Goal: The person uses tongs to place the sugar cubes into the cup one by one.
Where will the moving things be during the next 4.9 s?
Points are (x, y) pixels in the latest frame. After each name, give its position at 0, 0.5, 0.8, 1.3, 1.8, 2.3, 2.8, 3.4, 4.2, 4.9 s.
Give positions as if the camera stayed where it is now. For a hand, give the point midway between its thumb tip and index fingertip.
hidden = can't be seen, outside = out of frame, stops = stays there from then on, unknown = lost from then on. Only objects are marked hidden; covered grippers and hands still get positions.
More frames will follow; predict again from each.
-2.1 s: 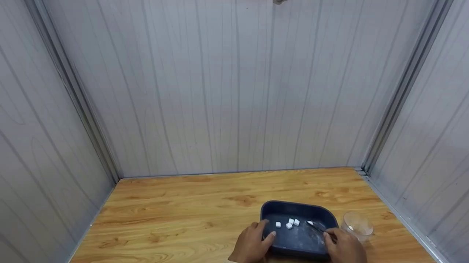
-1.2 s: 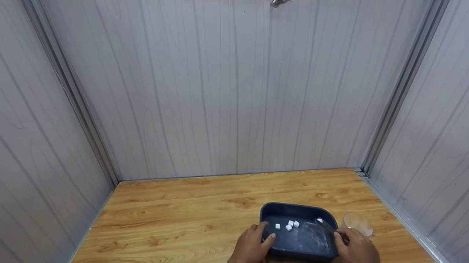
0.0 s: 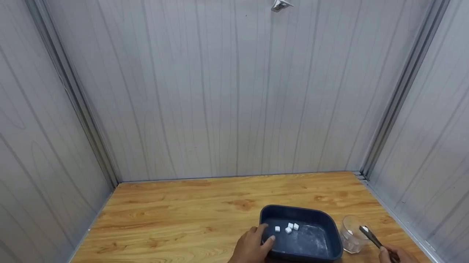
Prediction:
metal tongs: (368, 239) (378, 241) (370, 238) (365, 236) (361, 233) (355, 229) (334, 229) (312, 231) (308, 232) (309, 232)
white sugar cube: (358, 228) (369, 231) (361, 228) (355, 227) hidden hidden hidden hidden hidden hidden

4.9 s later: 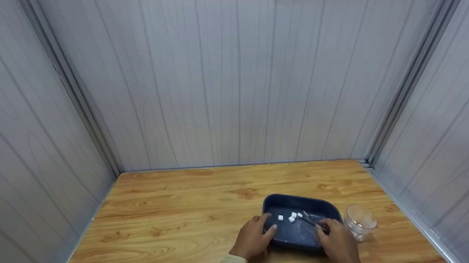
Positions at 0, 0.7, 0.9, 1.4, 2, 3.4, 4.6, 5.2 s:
metal tongs: (311, 221) (311, 221) (310, 221) (310, 221) (310, 221) (312, 219) (324, 216) (330, 215)
white sugar cube: (300, 215) (301, 215) (300, 214) (300, 215) (299, 214) (302, 212) (312, 207) (318, 205)
right hand: (316, 224) (314, 222) (314, 223) (313, 223) (313, 223) (316, 222) (328, 220) (335, 219)

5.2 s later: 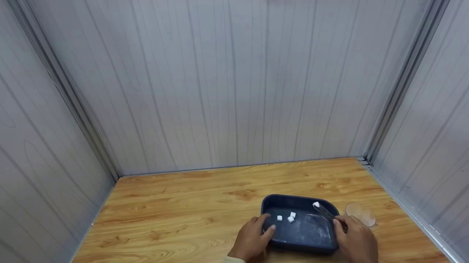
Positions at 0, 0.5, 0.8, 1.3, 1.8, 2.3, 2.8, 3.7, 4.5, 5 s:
metal tongs: (328, 214) (334, 211) (337, 211) (348, 212) (359, 214) (364, 220) (364, 221) (363, 219) (340, 218) (325, 220)
white sugar cube: (316, 205) (322, 201) (326, 200) (336, 201) (346, 203) (352, 209) (353, 212) hidden hidden hidden
left hand: (271, 219) (270, 219) (270, 219) (270, 219) (271, 218) (270, 218) (271, 219) (271, 225) (270, 228) (271, 229)
right hand: (334, 218) (339, 215) (343, 216) (354, 218) (365, 221) (370, 226) (370, 227) (368, 226) (346, 223) (330, 225)

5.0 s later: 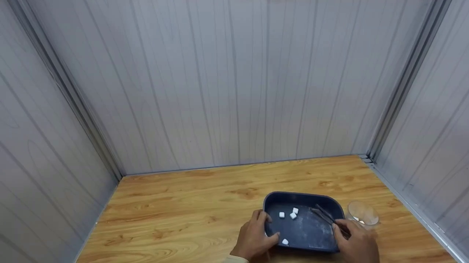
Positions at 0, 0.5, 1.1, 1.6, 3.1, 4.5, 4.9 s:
metal tongs: (327, 217) (316, 218) (310, 218) (308, 218) (308, 217) (328, 218) hidden
white sugar cube: (295, 210) (295, 210) (295, 210) (295, 210) (297, 210) (315, 210) hidden
left hand: (273, 227) (274, 223) (274, 218) stops
right hand: (332, 223) (321, 222) (315, 222) (313, 222) (314, 221) (334, 224) unknown

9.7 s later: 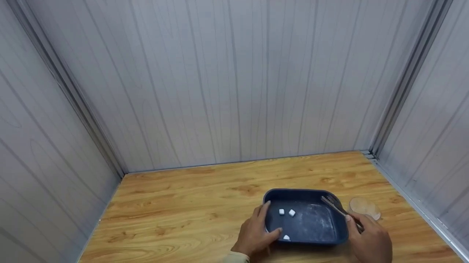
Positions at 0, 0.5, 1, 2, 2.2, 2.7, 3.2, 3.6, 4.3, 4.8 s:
metal tongs: (339, 209) (319, 212) (312, 213) (304, 218) (304, 218) (304, 219) (305, 218) (304, 217) (309, 217) (317, 213)
white sugar cube: (292, 213) (292, 213) (292, 213) (292, 213) (292, 213) (293, 213) (294, 213) (293, 211) (297, 210) (305, 207)
right hand: (345, 213) (325, 216) (318, 218) (308, 221) (308, 221) (309, 222) (310, 221) (311, 221) (315, 220) (324, 218)

